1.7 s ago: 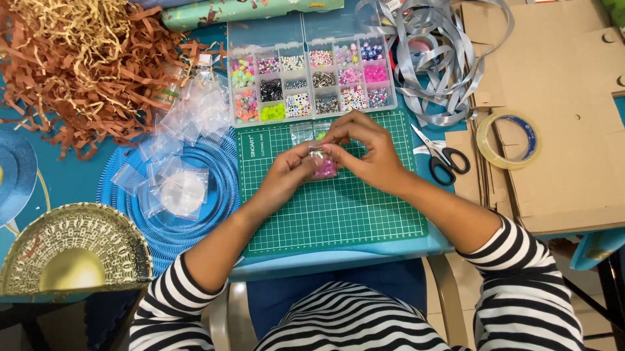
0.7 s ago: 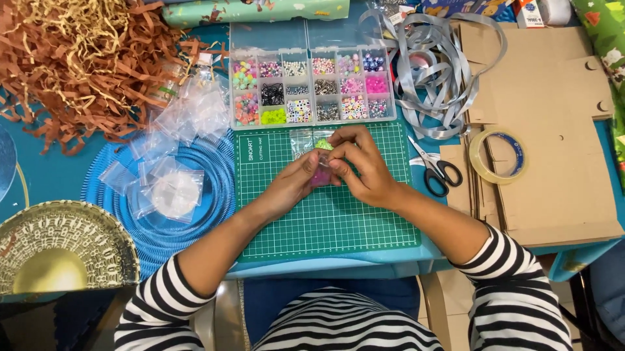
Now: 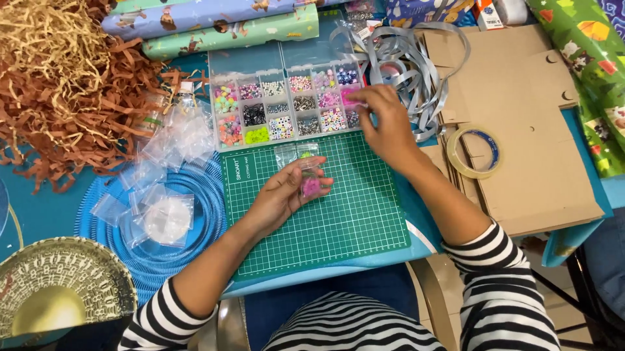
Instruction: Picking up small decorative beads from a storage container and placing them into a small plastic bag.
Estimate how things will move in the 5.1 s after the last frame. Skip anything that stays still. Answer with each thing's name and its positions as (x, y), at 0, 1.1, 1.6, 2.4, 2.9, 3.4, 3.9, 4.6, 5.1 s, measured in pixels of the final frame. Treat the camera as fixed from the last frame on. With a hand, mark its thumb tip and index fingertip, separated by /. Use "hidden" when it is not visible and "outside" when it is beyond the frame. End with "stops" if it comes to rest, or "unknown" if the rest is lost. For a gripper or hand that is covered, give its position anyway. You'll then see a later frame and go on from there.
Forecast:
small clear zip bag of pink beads: (311, 182) (307, 181) (310, 177) (309, 178) (308, 181) (308, 179) (308, 179) (305, 177) (305, 169)
left hand: (299, 165)/(323, 158) (294, 164)/(321, 157) (300, 170)/(323, 158) (295, 170)/(317, 159) (295, 169)/(318, 158) (294, 169)/(318, 159) (293, 168)/(318, 158) (293, 169)/(313, 156) (305, 173)/(308, 149)
right hand: (359, 107)/(348, 100) (347, 106)/(344, 101) (348, 89)/(343, 91) (304, 152)/(298, 150) (305, 154)/(297, 154) (303, 153)/(300, 150) (303, 149)/(297, 145) (300, 158)/(298, 156) (305, 154)/(306, 153)

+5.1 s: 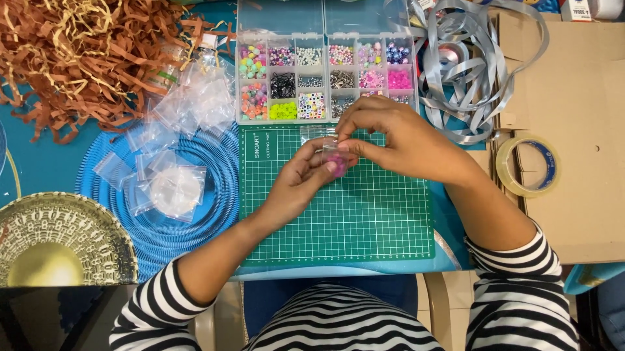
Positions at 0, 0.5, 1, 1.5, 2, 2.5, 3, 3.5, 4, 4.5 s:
left hand: (334, 165)/(341, 137) (333, 161)/(353, 154) (340, 175)/(350, 151) (315, 150)/(349, 156) (314, 145)/(348, 145) (318, 148)/(352, 151) (319, 150)/(353, 153) (319, 152)/(352, 151) stops
right hand: (340, 146)/(342, 145) (337, 151)/(338, 149) (339, 146)/(341, 145) (335, 149)/(334, 150) (401, 84)/(393, 71) (394, 92)/(391, 89) (394, 91)/(395, 88) (397, 80)/(392, 80) (338, 148)/(334, 147) (339, 149)/(332, 146)

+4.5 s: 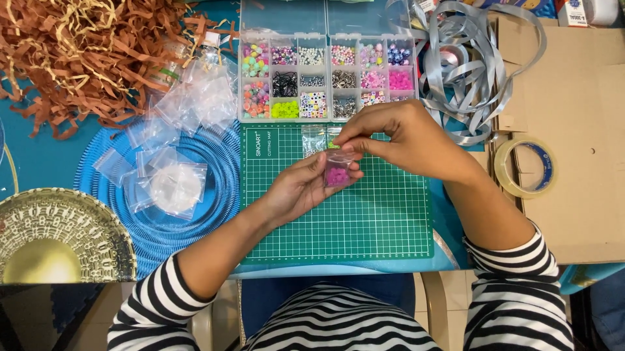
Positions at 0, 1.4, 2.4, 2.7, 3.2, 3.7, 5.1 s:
small clear zip bag of pink beads: (337, 170) (337, 167) (337, 166) (334, 167) (325, 163) (332, 169) (338, 170)
left hand: (323, 153)/(353, 151) (327, 155)/(346, 139) (334, 161)/(352, 150) (317, 146)/(352, 152) (310, 140)/(344, 151) (318, 148)/(348, 153) (323, 148)/(355, 150)
right hand: (343, 147)/(336, 143) (341, 149)/(328, 128) (337, 146)/(330, 130) (333, 152)/(330, 142) (330, 159)/(331, 139) (334, 158)/(337, 157) (410, 106)/(409, 105)

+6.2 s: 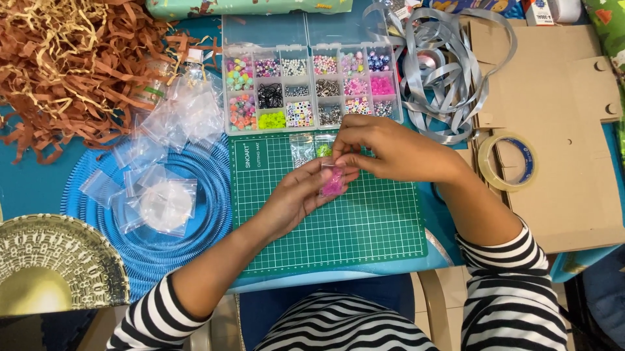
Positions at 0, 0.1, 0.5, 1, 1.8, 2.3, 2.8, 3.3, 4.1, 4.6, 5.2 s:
small clear zip bag of pink beads: (333, 180) (333, 179) (327, 177) (324, 171) (325, 175) (325, 177) (324, 177) (324, 174) (322, 167) (319, 169) (329, 181)
left hand: (328, 170)/(344, 157) (337, 182)/(343, 160) (316, 157)/(345, 158) (307, 153)/(340, 149) (312, 157)/(342, 154) (313, 158)/(339, 155) (311, 157)/(339, 157) (308, 153)/(338, 151) (318, 160)/(330, 149) (312, 160)/(313, 153) (325, 172)/(325, 169)
right hand: (339, 164)/(343, 160) (335, 165)/(340, 161) (405, 73)/(397, 70) (388, 94)/(384, 95) (336, 137)/(334, 133) (323, 158)/(319, 155) (316, 156)/(322, 148) (320, 159)/(326, 156) (328, 151)/(323, 132) (333, 157)/(330, 152) (341, 169)/(339, 167)

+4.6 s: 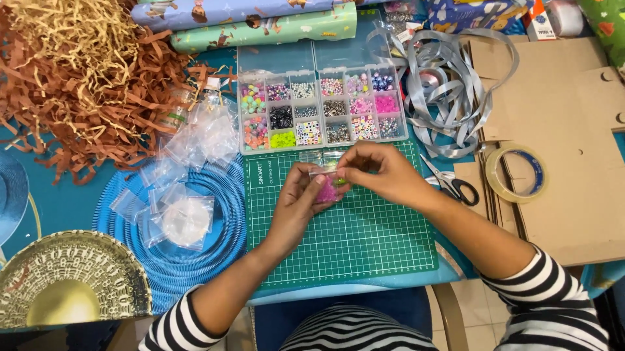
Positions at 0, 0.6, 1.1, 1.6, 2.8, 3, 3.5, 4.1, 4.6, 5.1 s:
small clear zip bag of pink beads: (326, 186) (336, 198) (336, 197) (341, 201) (343, 203) (344, 204) (346, 205) (340, 205) (335, 199) (339, 204)
left hand: (319, 178)/(320, 171) (332, 190)/(332, 186) (324, 187)/(328, 186) (328, 191)/(330, 193) (331, 195)/(335, 194) (331, 197)/(336, 196) (334, 195)/(337, 194) (334, 189)/(337, 193) (326, 182)/(330, 187) (340, 192)/(341, 195)
right hand: (339, 175)/(336, 171) (347, 186)/(345, 184) (347, 185)/(346, 185) (348, 188)/(348, 189) (344, 191)/(343, 190) stops

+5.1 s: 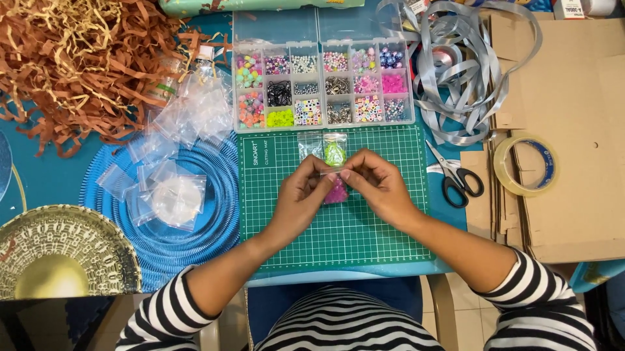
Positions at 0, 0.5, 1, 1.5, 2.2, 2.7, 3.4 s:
small clear zip bag of pink beads: (335, 187) (336, 189) (338, 188) (338, 189) (339, 192) (348, 179) (355, 150)
left hand: (336, 175)/(337, 178) (340, 173)/(345, 178) (329, 172)/(334, 178) (326, 173)/(329, 179) (329, 174)/(333, 183) (322, 169)/(330, 167) (344, 191)/(343, 158)
right hand: (342, 171)/(340, 173) (345, 171)/(345, 178) (344, 170)/(344, 174) (341, 171)/(341, 176) (338, 176)/(336, 179) (351, 161)/(346, 159) (354, 159)/(355, 148)

